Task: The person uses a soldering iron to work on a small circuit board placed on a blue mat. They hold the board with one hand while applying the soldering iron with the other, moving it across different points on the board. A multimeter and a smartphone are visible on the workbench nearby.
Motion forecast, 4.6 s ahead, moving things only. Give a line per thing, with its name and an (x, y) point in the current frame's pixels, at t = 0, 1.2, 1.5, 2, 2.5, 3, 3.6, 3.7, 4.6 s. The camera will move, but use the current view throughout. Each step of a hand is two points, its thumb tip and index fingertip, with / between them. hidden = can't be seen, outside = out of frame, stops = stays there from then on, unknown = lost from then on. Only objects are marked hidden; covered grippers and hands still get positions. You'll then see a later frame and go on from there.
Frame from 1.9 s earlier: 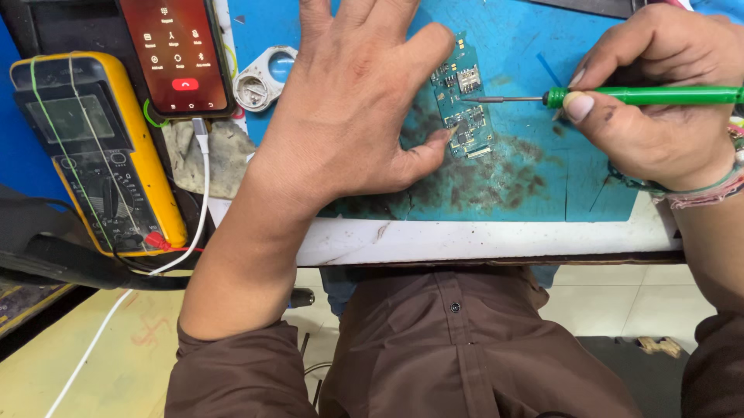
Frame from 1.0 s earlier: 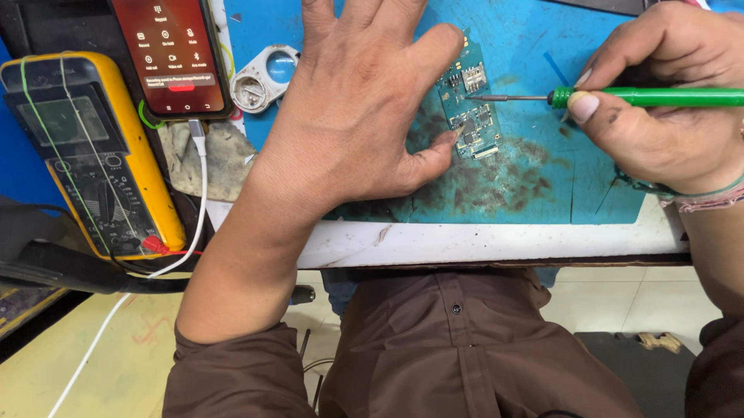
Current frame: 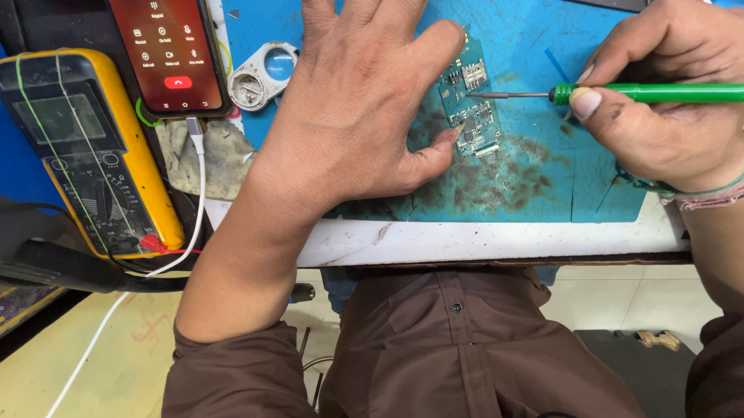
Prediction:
green-handled soldering iron: (622, 93) (635, 91) (633, 90) (642, 84) (643, 84) (640, 85) (639, 82) (640, 81) (633, 90)
right hand: (585, 94)/(602, 87) (599, 89)/(617, 79) (600, 87)/(624, 81) (609, 83)/(629, 84) (610, 83)/(631, 81) (606, 82)/(627, 84) (605, 80)/(626, 81) (608, 82)/(628, 82) (600, 91)/(623, 87)

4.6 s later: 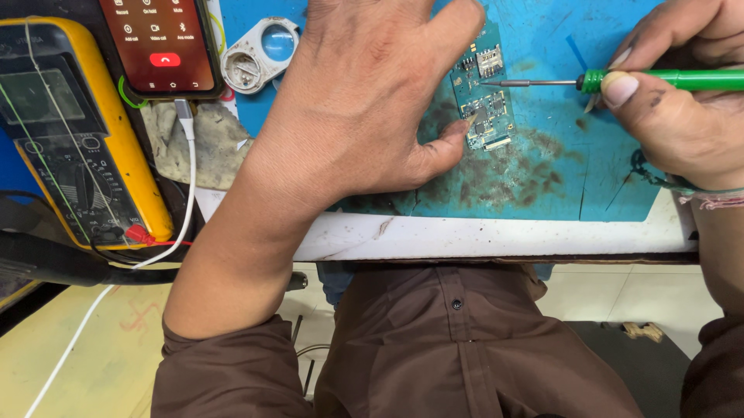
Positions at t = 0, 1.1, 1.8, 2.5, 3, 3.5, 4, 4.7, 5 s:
small green circuit board: (480, 82) (481, 83) (481, 84) (481, 84) (482, 84) (480, 83) (481, 83) (470, 91) (475, 97)
left hand: (451, 125)/(460, 32) (460, 124)/(467, 13) (453, 126)/(465, 26) (453, 125)/(461, 31) (454, 125)/(460, 32) (453, 125)/(464, 24) (453, 123)/(459, 30) (433, 126)/(467, 41) (435, 124)/(453, 63)
right hand: (617, 80)/(641, 77) (612, 82)/(636, 77) (614, 84)/(634, 78) (613, 83)/(634, 79) (614, 85)/(636, 79) (614, 83)/(632, 76) (614, 84)/(635, 79) (605, 73)/(620, 76) (609, 75)/(621, 80)

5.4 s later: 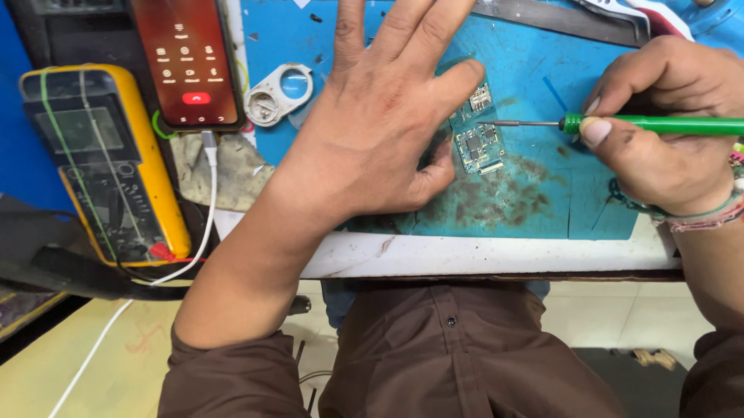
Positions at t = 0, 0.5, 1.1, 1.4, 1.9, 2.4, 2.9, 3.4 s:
green-handled soldering iron: (628, 124) (625, 130) (639, 138) stops
left hand: (438, 147)/(466, 81) (435, 143)/(454, 83) (424, 142)/(446, 110) stops
right hand: (594, 117)/(613, 115) (591, 125)/(613, 109) (601, 135)/(617, 141) (599, 137)/(618, 142) (597, 137)/(617, 143) (598, 139)/(618, 142) (599, 140)/(618, 145) (604, 142)/(619, 137)

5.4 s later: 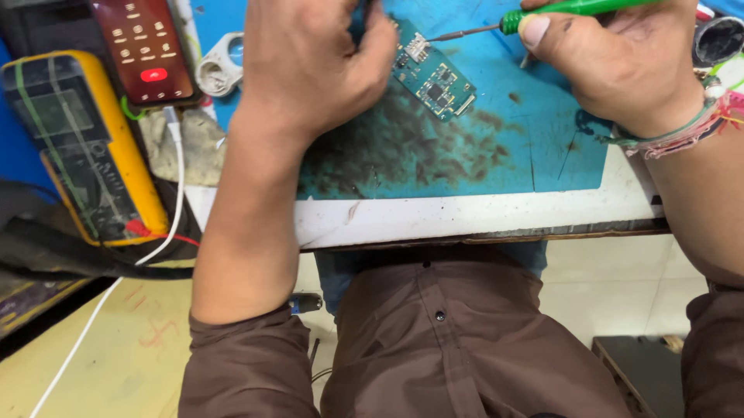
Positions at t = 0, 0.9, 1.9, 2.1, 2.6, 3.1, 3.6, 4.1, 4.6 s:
green-handled soldering iron: (567, 8) (606, 30) (620, 27) (612, 29) (614, 18) (600, 30) (606, 28) (620, 20) (589, 52)
left hand: (375, 11)/(363, 8) (406, 90)/(399, 26) (399, 86)/(396, 29) (399, 85)/(396, 31) (400, 90)/(393, 33) (401, 90)/(386, 37) (396, 88)/(384, 36) (396, 87)/(387, 31) (393, 92)/(387, 40)
right hand: (548, 19)/(545, 40) (581, 39)/(593, 39) (597, 40)/(605, 37) (583, 39)/(593, 40) (584, 26)/(591, 25) (568, 29)/(583, 35) (576, 27)/(590, 33) (590, 26)/(596, 26) (562, 57)/(576, 46)

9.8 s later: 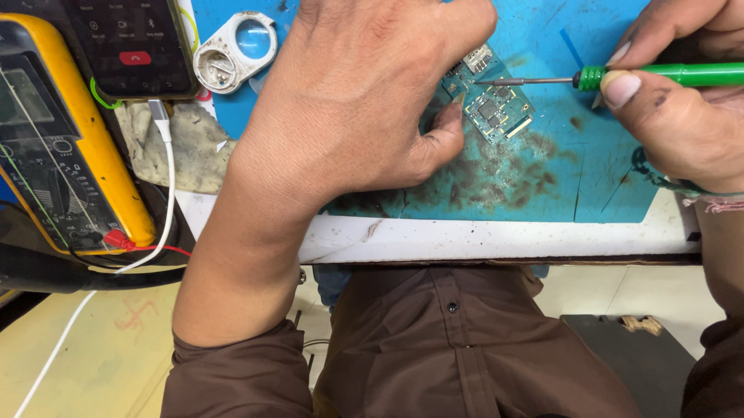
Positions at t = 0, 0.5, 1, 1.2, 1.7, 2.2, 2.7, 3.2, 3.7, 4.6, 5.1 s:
green-handled soldering iron: (649, 77) (648, 77) (651, 77) (651, 77) (656, 75) (686, 63) (685, 62) (664, 63) (651, 69) stops
small green circuit board: (477, 82) (478, 83) (477, 83) (477, 83) (477, 83) (483, 78) (473, 97) (470, 100) stops
left hand: (440, 109)/(445, 52) (440, 109)/(447, 56) (440, 109)/(447, 56) (440, 108)/(446, 55) (441, 108)/(453, 48) (440, 107)/(448, 3) (422, 97)/(463, 22) (457, 122)/(476, 26) (472, 110)/(473, 27) (462, 113)/(473, 29) (463, 114)/(472, 31)
right hand: (617, 79)/(637, 76) (615, 80)/(636, 73) (618, 79)/(630, 70) (618, 79)/(634, 72) (628, 76)/(646, 74) (657, 70)/(671, 71) (652, 63)/(670, 65) (631, 67)/(651, 65) (618, 67)/(633, 64) (622, 65)/(645, 67) (621, 69)/(641, 67)

